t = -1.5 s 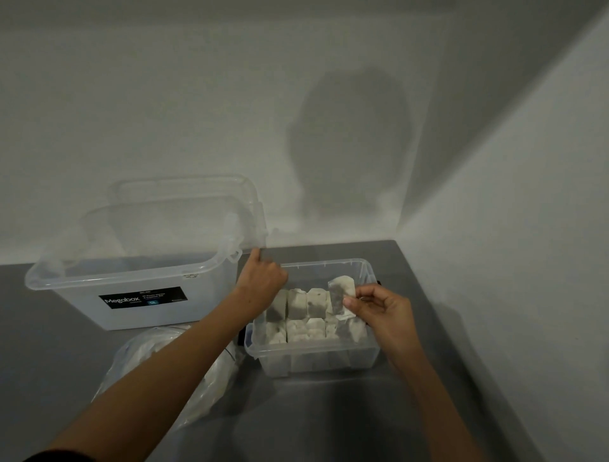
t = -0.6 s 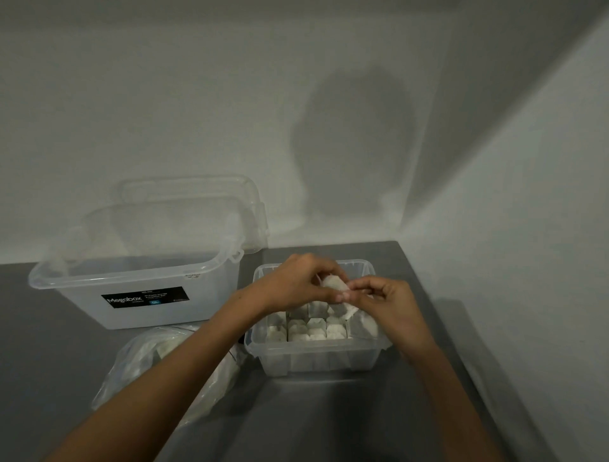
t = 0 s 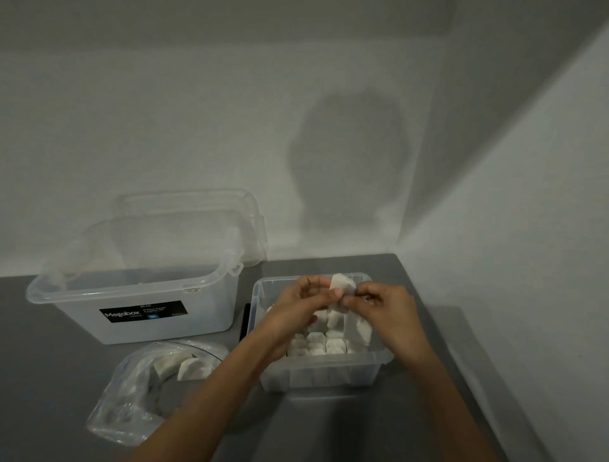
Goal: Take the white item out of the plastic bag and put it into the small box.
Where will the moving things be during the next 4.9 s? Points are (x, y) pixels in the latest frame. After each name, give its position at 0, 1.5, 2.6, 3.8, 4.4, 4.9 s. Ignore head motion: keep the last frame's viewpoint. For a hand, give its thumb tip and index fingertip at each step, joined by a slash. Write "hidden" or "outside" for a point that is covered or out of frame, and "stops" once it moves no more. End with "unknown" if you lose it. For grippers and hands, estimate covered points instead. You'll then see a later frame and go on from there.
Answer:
white tea bag: (343, 288) (354, 312) (320, 324) (344, 317) stops
left hand: (342, 291)/(337, 284) (351, 314)/(352, 310) (275, 295)/(278, 277) (135, 339)/(139, 333) (131, 396)/(151, 347) (131, 388)/(153, 344)
right hand: (342, 299)/(343, 302) (339, 290)/(341, 278) (322, 304)/(318, 313) (192, 297)/(184, 299) (167, 382)/(171, 351) (176, 370)/(177, 357)

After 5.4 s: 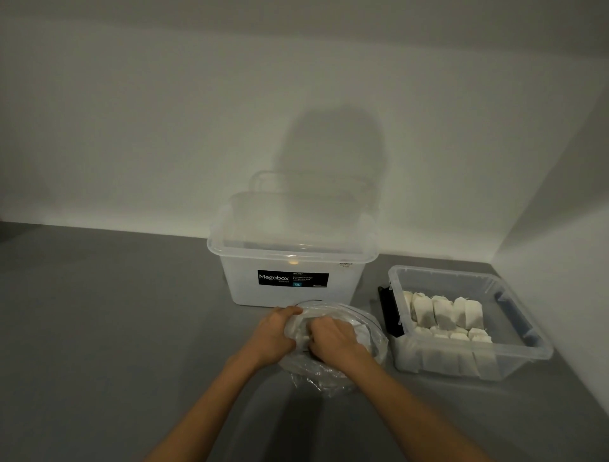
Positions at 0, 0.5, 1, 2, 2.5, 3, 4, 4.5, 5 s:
white tea bag: hidden (324, 305) (339, 296) (352, 297) (353, 298) (373, 293) (522, 294) (508, 303) hidden
left hand: (292, 342)/(301, 308) (319, 283)/(317, 289) (340, 304)/(339, 295) (330, 295)/(339, 296) (349, 306)/(345, 306) (365, 297)/(365, 299) (475, 298)/(474, 298) (458, 300)/(454, 300) (455, 287)/(448, 286)
right hand: (313, 338)/(313, 333) (336, 301)/(332, 302) (346, 295)/(342, 290) (367, 300)/(365, 279) (363, 283)/(364, 276) (379, 272)/(377, 271) (523, 278)/(510, 281) (514, 286)/(502, 294) (483, 294)/(473, 295)

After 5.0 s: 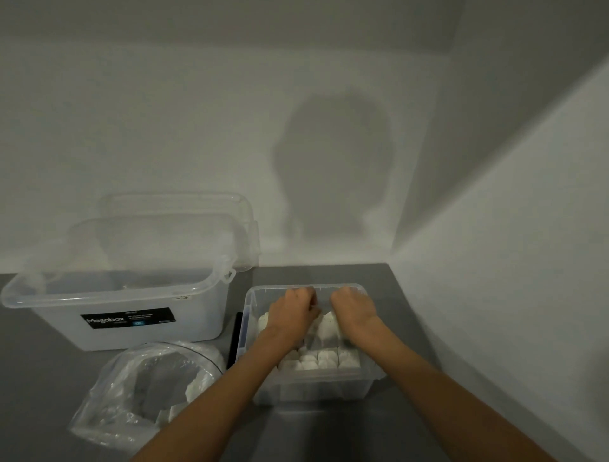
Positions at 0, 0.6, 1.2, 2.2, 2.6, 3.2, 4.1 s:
white tea bag: hidden hidden hidden hidden (135, 370) (140, 337) (110, 342)
white tea bag: hidden hidden hidden (187, 382) (148, 392) (148, 361) (145, 336)
left hand: (318, 303)/(313, 302) (270, 301)/(272, 298) (168, 392)/(175, 394) (177, 371)/(182, 367) (138, 362)/(136, 368) (136, 353)/(132, 341) (141, 332)/(150, 333)
right hand: (346, 307)/(340, 307) (333, 302)/(326, 300) (178, 355)/(171, 351) (209, 373)/(195, 350) (199, 366)/(190, 341) (171, 328)/(181, 322) (144, 318)/(143, 303)

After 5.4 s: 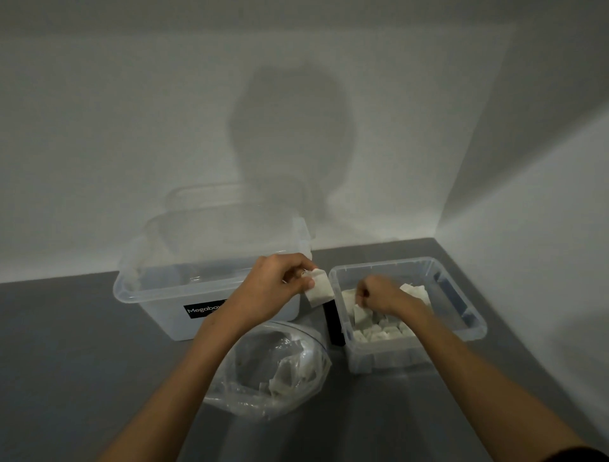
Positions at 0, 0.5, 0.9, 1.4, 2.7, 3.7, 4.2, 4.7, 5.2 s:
white tea bag: (319, 288) (336, 288) (360, 294) (379, 314) stops
white tea bag: hidden hidden hidden hidden hidden hidden hidden (268, 377) (274, 311)
left hand: (313, 280)/(318, 269) (330, 284)/(334, 266) (357, 287)/(355, 253) (335, 277)/(334, 262) (287, 366)/(280, 365) (235, 327)/(229, 324) (225, 322)/(233, 330) (228, 310)/(234, 313) (215, 310)/(231, 311)
right hand: (366, 301)/(362, 305) (357, 258)/(354, 263) (359, 275)/(357, 274) (381, 299)/(381, 304) (292, 334)/(285, 337) (268, 356)/(263, 359) (278, 373)/(274, 369) (279, 373)/(276, 369) (277, 307)/(277, 304)

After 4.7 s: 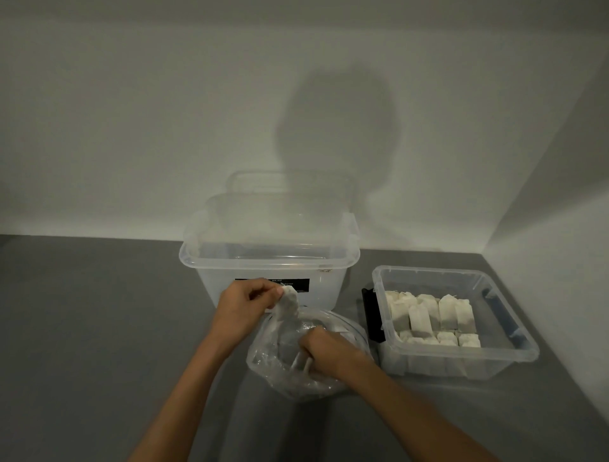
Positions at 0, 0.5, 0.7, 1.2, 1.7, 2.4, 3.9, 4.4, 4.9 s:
white tea bag: (287, 305) (280, 302) (313, 300) (344, 291) (389, 275) (379, 284) (461, 320) stops
white tea bag: (303, 360) (323, 296) (342, 271) (367, 268) (436, 266) (440, 319) stops
left hand: (279, 288)/(284, 292) (267, 287)/(283, 289) (312, 281)/(314, 281) (355, 271)/(350, 274) (390, 263)/(398, 249) (380, 275)/(385, 268) (384, 281)/(387, 283) (337, 336)/(334, 344) (322, 348)/(319, 338)
right hand: (314, 357)/(310, 353) (326, 292)/(326, 290) (344, 275)/(344, 273) (375, 248)/(373, 239) (438, 252)/(433, 255) (440, 298)/(436, 303) (463, 301)/(459, 302) (389, 278)/(384, 282) (331, 343)/(334, 338)

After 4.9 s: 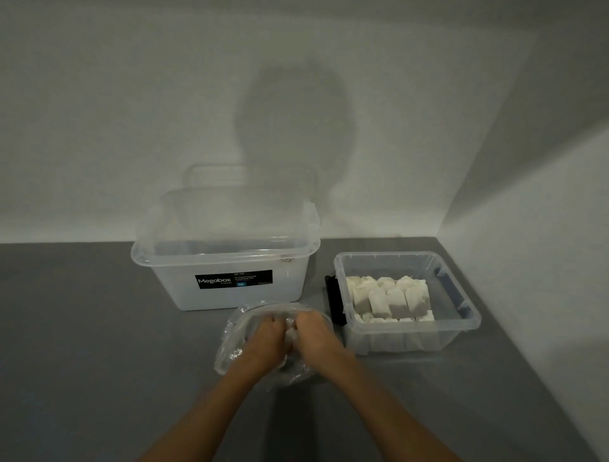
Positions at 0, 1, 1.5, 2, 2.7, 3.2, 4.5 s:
white tea bag: hidden (276, 315) (260, 310) (248, 311) (281, 298) (341, 260) (362, 300)
white tea bag: hidden hidden hidden (265, 341) (314, 289) (399, 252) (384, 304)
left hand: (289, 337)/(286, 328) (260, 307)/(279, 291) (248, 303)/(249, 299) (240, 297)/(236, 298) (272, 285)/(272, 284) (333, 241)/(334, 244) (354, 292)/(357, 276)
right hand: (297, 331)/(300, 326) (280, 313)/(269, 320) (275, 348)/(275, 342) (276, 342)/(271, 337) (330, 276)/(323, 273) (407, 230)/(402, 233) (389, 283)/(383, 285)

